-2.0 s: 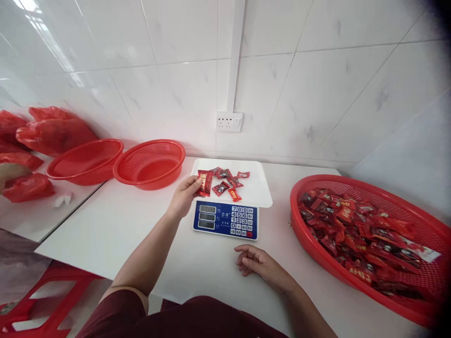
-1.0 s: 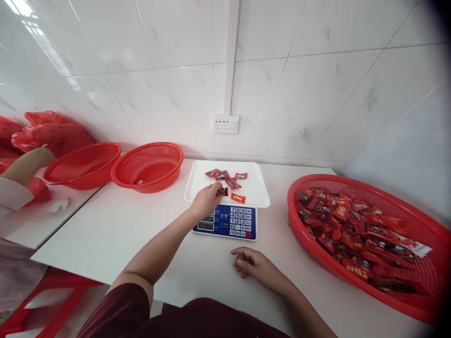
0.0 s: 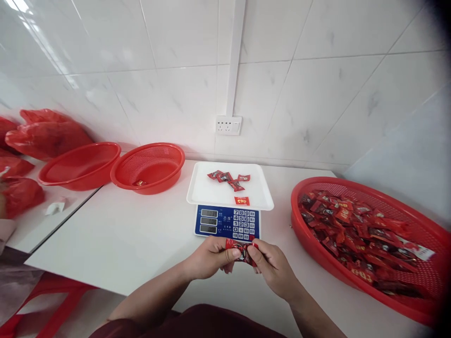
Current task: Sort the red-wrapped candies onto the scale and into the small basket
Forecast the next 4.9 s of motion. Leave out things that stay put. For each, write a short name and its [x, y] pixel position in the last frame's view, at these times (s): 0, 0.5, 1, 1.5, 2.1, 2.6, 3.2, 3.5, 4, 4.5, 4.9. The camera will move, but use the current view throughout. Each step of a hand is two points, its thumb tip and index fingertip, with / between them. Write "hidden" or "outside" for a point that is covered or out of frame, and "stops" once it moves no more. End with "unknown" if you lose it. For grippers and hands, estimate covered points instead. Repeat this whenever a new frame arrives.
small red mesh basket: [148, 168] [148, 168] [150, 166] [150, 177] stops
dark red wrapped candy: [241, 251] [152, 167] [149, 176] stops
small red and black candy: [214, 175] [214, 175] [214, 175] [214, 175] [209, 165] [198, 169] [183, 174] [174, 177] stops
red and black candy: [223, 177] [223, 177] [223, 177] [223, 177] [223, 177] [224, 176] [158, 173] [148, 187] stops
dark red wrapped candy: [235, 185] [235, 185] [235, 185] [235, 185] [235, 185] [235, 185] [235, 185] [235, 185] [228, 179] [151, 193] [151, 193]
orange-red wrapped candy: [242, 201] [242, 201] [242, 201] [242, 201] [242, 201] [242, 201] [242, 201] [242, 201] [242, 201] [242, 201] [246, 190]
left hand: [243, 250]/[238, 268] [155, 166]/[165, 169] [171, 180]/[171, 179] [190, 178]/[189, 176] [207, 167]/[212, 162] [229, 177]/[224, 177] [171, 173]/[161, 174] [213, 180]/[214, 178] [222, 180]/[230, 179] [230, 195]/[233, 190] [245, 190]/[253, 183]
right hand: [245, 244]/[254, 263] [236, 272]/[235, 276] [236, 265]/[234, 272] stops

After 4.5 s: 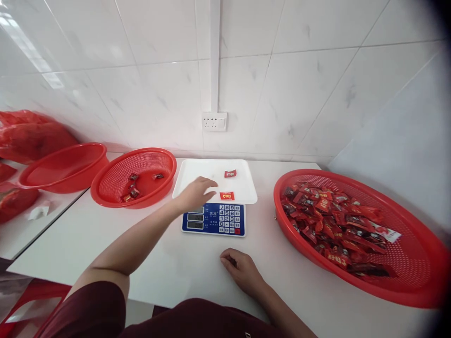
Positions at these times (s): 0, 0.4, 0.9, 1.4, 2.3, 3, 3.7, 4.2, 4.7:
orange-red wrapped candy: [227, 195] [230, 186] [234, 182] [174, 155] hidden hidden hidden hidden hidden
small red wrapped candy: [230, 174] [234, 173] [235, 179] [177, 154] hidden hidden hidden hidden hidden
left hand: [214, 191]/[217, 187] [229, 186]/[238, 179] [235, 182]/[234, 180] [176, 156]/[178, 153] [234, 253]/[239, 255] [233, 254]/[238, 256] [233, 254]/[238, 257] [233, 254]/[239, 258] [233, 256]/[241, 262]
right hand: [223, 259]/[220, 264] [224, 259]/[221, 264] [224, 260]/[221, 264] [224, 259]/[221, 264] [302, 235]/[284, 220] [315, 250]/[302, 222] [324, 216]/[323, 211] [326, 207]/[330, 208] unknown

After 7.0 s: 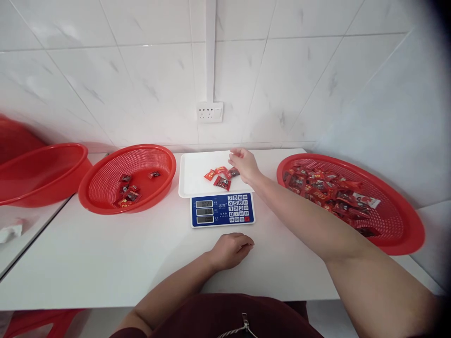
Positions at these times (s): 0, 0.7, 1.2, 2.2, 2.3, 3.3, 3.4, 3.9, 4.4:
handful of red and orange candies: [231, 170] [221, 177] stops
handful of red candies: hidden hidden hidden hidden [326, 205] [318, 198] [321, 194] [333, 180] [320, 169]
right hand: [228, 156]/[230, 152] [229, 165]/[222, 154] [266, 169]/[259, 162] [313, 209]/[301, 206] [329, 212]/[322, 213] [315, 196]/[308, 193] [318, 193]/[314, 189] [326, 180]/[330, 172] [311, 170]/[314, 163]

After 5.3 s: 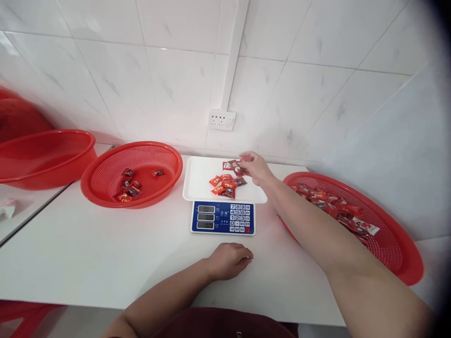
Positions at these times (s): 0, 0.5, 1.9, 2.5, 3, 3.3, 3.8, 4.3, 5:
handful of red candies: [241, 167] [244, 168] [267, 264] [263, 265] stops
orange-red wrapped candy: hidden hidden hidden [213, 187] [213, 207] [213, 207] [230, 228] [253, 254] [251, 254]
red candy with white label: [229, 165] [232, 169] [219, 181] [216, 180] stops
left hand: [249, 261]/[253, 262] [249, 262]/[253, 262] [223, 196]/[226, 193] [216, 190]/[212, 188] [207, 186]/[204, 194] [216, 225]/[214, 225] [228, 312]/[242, 326] [252, 254]/[256, 253] [252, 254]/[248, 257]
right hand: [236, 165]/[239, 157] [238, 165]/[242, 156] [259, 259]/[250, 251] [256, 263]/[245, 253] [255, 262]/[244, 252] [255, 261]/[245, 250] [255, 258]/[246, 248] [259, 262]/[248, 253] [254, 255]/[247, 262]

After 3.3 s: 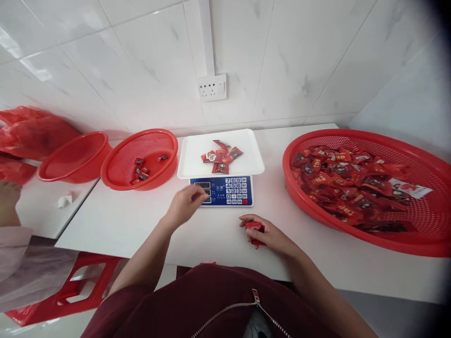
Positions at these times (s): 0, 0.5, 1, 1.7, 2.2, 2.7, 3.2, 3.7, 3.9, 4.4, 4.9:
small red mesh basket: [73, 158] [73, 158] [73, 158] [73, 158] [73, 158] [73, 158] [134, 156] [128, 168] stops
handful of red candies: [255, 231] [254, 229] [250, 228] [244, 230] [248, 227] [349, 191] hidden hidden hidden hidden hidden
orange-red wrapped candy: [209, 264] [223, 243] [237, 223] [232, 222] [233, 218] [323, 178] hidden hidden hidden hidden hidden
red candy with white label: [210, 157] [210, 157] [210, 157] [210, 157] [210, 157] [210, 157] [210, 157] [210, 157] [210, 157] [211, 157] [186, 154]
left hand: [205, 199]/[205, 199] [213, 267]/[224, 277] [236, 223]/[241, 222] [234, 222]/[232, 226] [236, 222]/[238, 220] [203, 200]/[205, 195] [154, 174]/[148, 168] [160, 180]/[160, 177] [192, 169]/[194, 163] [214, 160]/[221, 154] [187, 152]/[186, 153]
right hand: [245, 229]/[239, 220] [245, 227]/[240, 218] [242, 230]/[237, 223] [234, 224]/[232, 230] [236, 220]/[233, 228] [332, 182]/[327, 177] [323, 184]/[343, 165] [265, 214]/[259, 213] [229, 235]/[225, 239] [231, 229]/[229, 230] [232, 225]/[229, 227]

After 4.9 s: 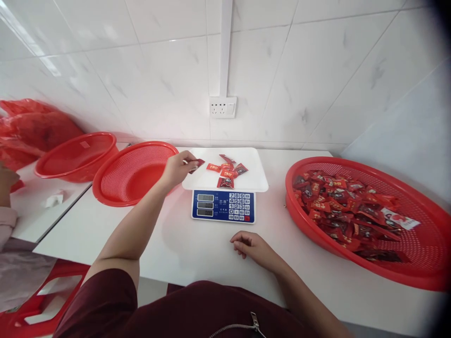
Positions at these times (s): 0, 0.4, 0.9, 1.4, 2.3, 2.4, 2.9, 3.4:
red candy with white label: [195, 164] [159, 173] [161, 181] [161, 181] [161, 181] [161, 181] [161, 181] hidden
dark red wrapped candy: [225, 183] [225, 183] [224, 180] [227, 179] [189, 163] [174, 161] [141, 197] hidden
orange-red wrapped candy: [214, 168] [214, 168] [214, 168] [214, 168] [214, 168] [214, 168] [216, 168] [173, 160]
left hand: [196, 162]/[195, 163] [161, 171]/[163, 171] [208, 185]/[210, 182] [223, 180]/[229, 178] [195, 164]/[198, 162] [174, 162]/[178, 160] [210, 169]/[216, 166] [177, 163]/[177, 158]
right hand: [235, 241]/[233, 244] [233, 189]/[229, 184] [234, 183]/[230, 183] [228, 185]/[223, 176] [242, 174]/[237, 171] [250, 177]/[246, 174] [247, 193]/[241, 192] [251, 191]/[245, 189]

